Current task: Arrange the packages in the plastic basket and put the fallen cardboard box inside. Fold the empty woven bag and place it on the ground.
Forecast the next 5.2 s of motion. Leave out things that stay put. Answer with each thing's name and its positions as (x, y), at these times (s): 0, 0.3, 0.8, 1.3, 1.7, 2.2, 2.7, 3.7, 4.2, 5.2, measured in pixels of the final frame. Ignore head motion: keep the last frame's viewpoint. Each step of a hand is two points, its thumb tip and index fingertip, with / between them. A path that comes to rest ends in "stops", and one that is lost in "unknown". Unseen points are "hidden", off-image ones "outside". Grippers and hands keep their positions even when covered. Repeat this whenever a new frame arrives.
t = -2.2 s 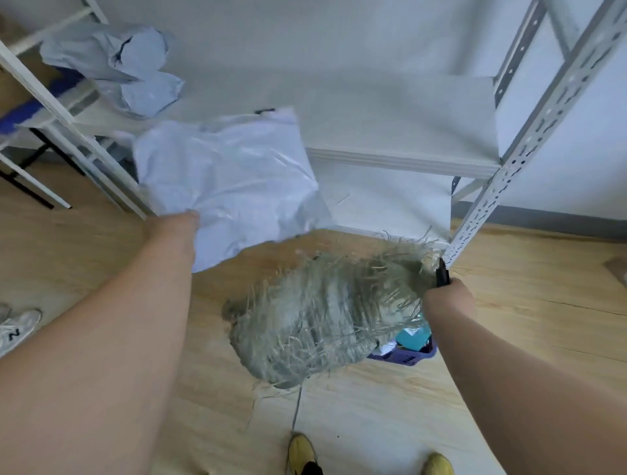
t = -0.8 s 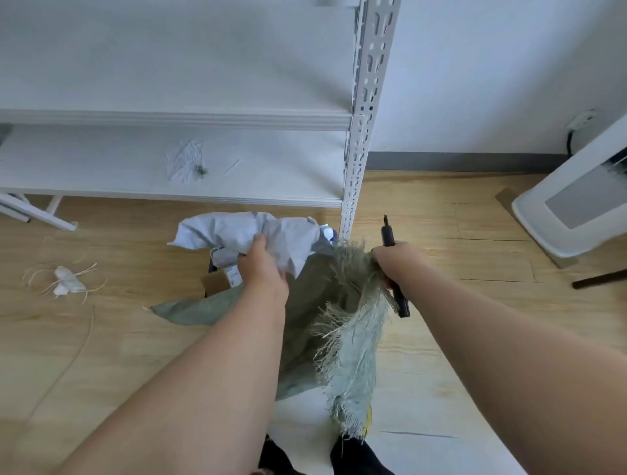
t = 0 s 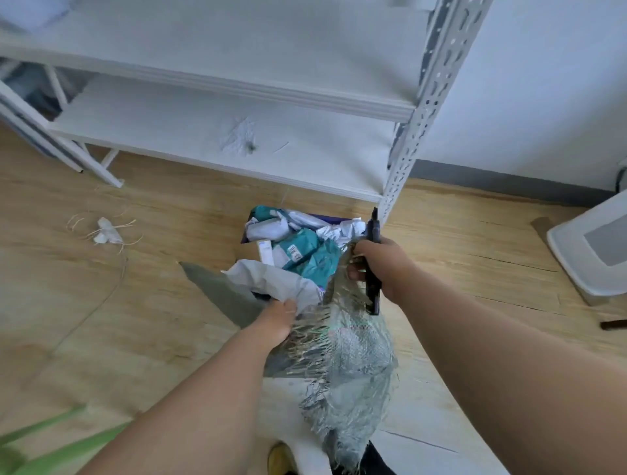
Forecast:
white plastic mailer package: (274, 284) (160, 347) (215, 336) (304, 244) (325, 239) (315, 249) (310, 240) stops
green woven bag: (333, 357) (229, 418) (242, 435) (322, 352) (324, 291) (317, 280) (327, 284) (527, 374) (548, 353) (507, 335)
black utility knife: (373, 262) (252, 311) (297, 312) (404, 286) (395, 268) (387, 259) (386, 246) (616, 311) outside (616, 340)
left hand: (291, 303)/(291, 310) (179, 377)/(184, 380) (209, 374)/(212, 381) (282, 264)/(277, 255) (302, 224)/(299, 218) (277, 240)/(263, 229) (318, 283)/(333, 255) (582, 299)/(578, 291) (465, 309)/(465, 313) (604, 414)/(546, 319)
right hand: (356, 252)/(355, 248) (233, 304)/(227, 298) (281, 296)/(286, 292) (388, 271)/(390, 271) (379, 255)/(379, 257) (371, 246)/(371, 248) (370, 239)/(366, 242) (579, 310)/(590, 302) outside (626, 320)/outside

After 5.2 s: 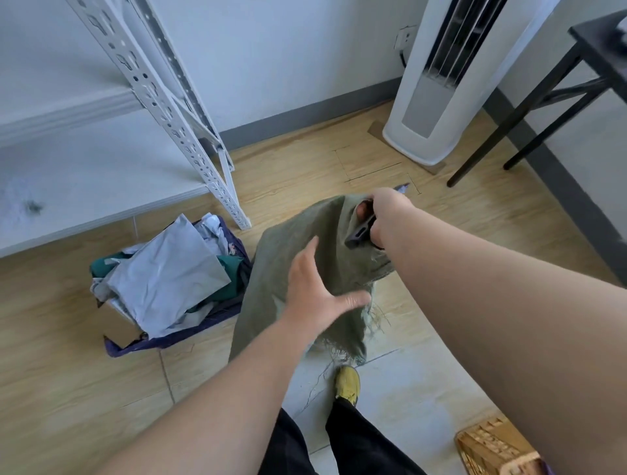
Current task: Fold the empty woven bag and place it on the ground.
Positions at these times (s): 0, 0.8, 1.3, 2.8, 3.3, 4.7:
green woven bag: (299, 269) (382, 207) (361, 113) (355, 111) (346, 154) (332, 206)
black utility knife: (370, 221) (442, 150) (390, 141) (420, 94) (394, 124) (351, 216)
left hand: (371, 293)/(317, 237) (378, 126)/(381, 123) outside/(351, 1) (283, 64)/(280, 59) (280, 125)/(274, 116) (326, 227)/(322, 233)
right hand: (372, 200)/(372, 200) (434, 121)/(436, 124) (364, 129)/(380, 135) (412, 93)/(413, 94) (390, 127)/(394, 125) (352, 220)/(352, 218)

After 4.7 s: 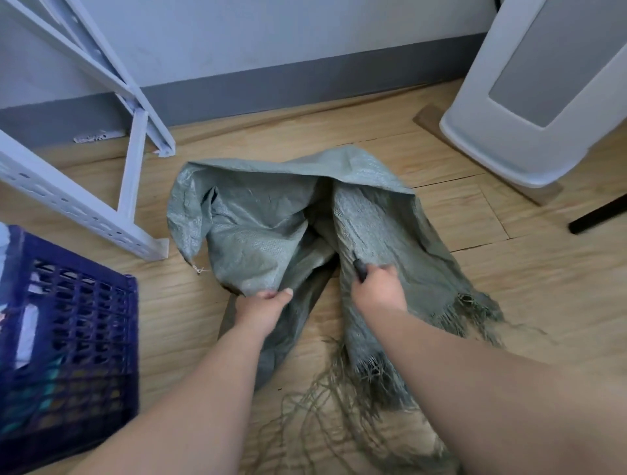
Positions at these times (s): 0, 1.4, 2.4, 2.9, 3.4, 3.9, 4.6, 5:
green woven bag: (318, 240) (344, 227) (330, 267) (341, 262) (341, 273) (358, 313) (323, 296) (342, 318)
black utility knife: (361, 269) (364, 291) (363, 259) (382, 280) (349, 211) (429, 251) (399, 258) (359, 288)
left hand: (295, 290)/(287, 300) (241, 293)/(240, 254) (297, 384)/(298, 377) (303, 256)/(291, 240) (255, 310)/(243, 308) (271, 289)/(262, 267) (238, 257)/(250, 247) (323, 265)/(309, 273)
right hand: (361, 279)/(364, 274) (378, 292)/(376, 276) (368, 275)/(366, 258) (371, 271)/(363, 257) (359, 217)/(359, 211) (428, 262)/(433, 261) (382, 212)/(374, 242) (322, 281)/(329, 279)

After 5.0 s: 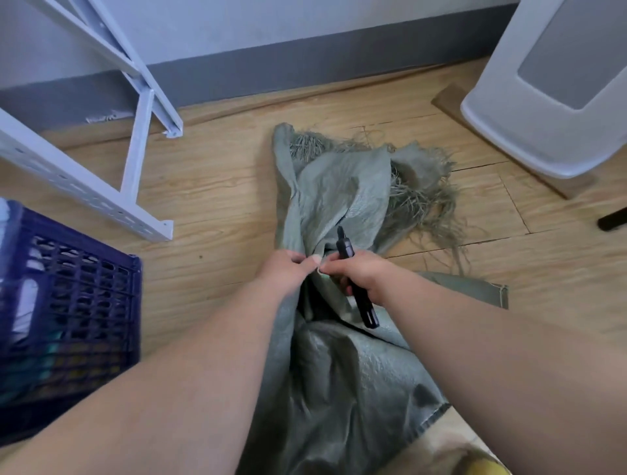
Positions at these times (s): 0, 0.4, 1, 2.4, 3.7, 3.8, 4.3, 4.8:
green woven bag: (338, 309) (331, 299) (320, 278) (320, 125) (308, 211) (302, 215) (308, 224) (338, 243)
black utility knife: (357, 278) (356, 287) (431, 205) outside (475, 248) (456, 252) (491, 269) (536, 322)
left hand: (320, 253)/(307, 260) (312, 247)/(313, 249) (207, 202)/(221, 191) (30, 75)/(11, 83) (197, 264)/(180, 246) (272, 256)/(266, 232) (381, 297)/(368, 236) (384, 329)/(380, 281)
right hand: (318, 269)/(325, 268) (317, 248)/(330, 270) (397, 182)/(411, 180) outside (459, 229)/(461, 228) (430, 239)/(427, 234) (448, 247)/(452, 250) (493, 299)/(505, 307)

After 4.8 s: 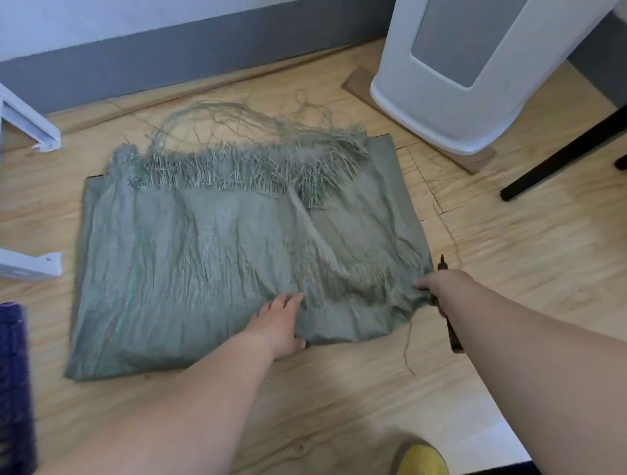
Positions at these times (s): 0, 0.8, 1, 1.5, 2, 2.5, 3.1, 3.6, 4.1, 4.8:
green woven bag: (250, 255) (160, 246) (171, 264) (179, 259) (243, 237) (251, 235) (278, 207) (287, 224) (296, 231) (147, 211)
black utility knife: (449, 305) (139, 285) (215, 293) (248, 339) (253, 358) (279, 319) (320, 305) (299, 278) (327, 291) (182, 282)
left hand: (307, 340)/(300, 287) (92, 353)/(91, 352) (111, 354)/(101, 385) (62, 343)/(58, 387) (121, 301)/(128, 324) (141, 318)/(128, 302) (266, 299)/(301, 269) (267, 313)/(262, 282) (235, 313)/(235, 308) (72, 284)/(72, 295)
right hand: (409, 289)/(423, 293) (114, 307)/(138, 293) (200, 311)/(211, 298) (206, 334)/(240, 320) (223, 344)/(234, 344) (250, 301)/(251, 286) (309, 269)/(305, 270) (299, 287)/(290, 272) (320, 299)/(336, 283) (137, 261)/(149, 249)

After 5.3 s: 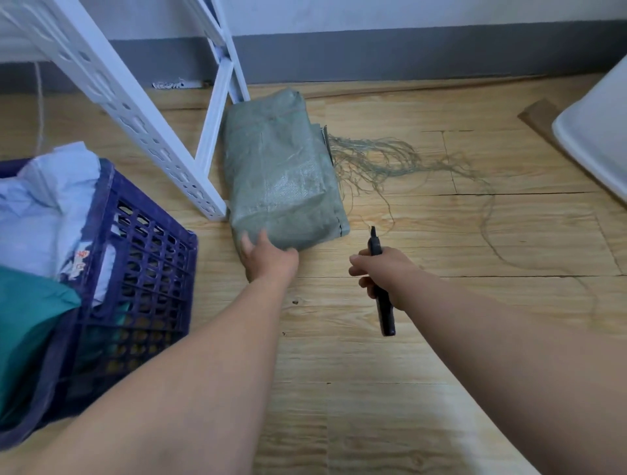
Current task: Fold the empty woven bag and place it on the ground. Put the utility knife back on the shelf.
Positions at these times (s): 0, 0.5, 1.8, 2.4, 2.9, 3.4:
green woven bag: (282, 174) (281, 177) outside stops
left hand: (290, 245)/(267, 227) (297, 266)/(304, 239) unknown

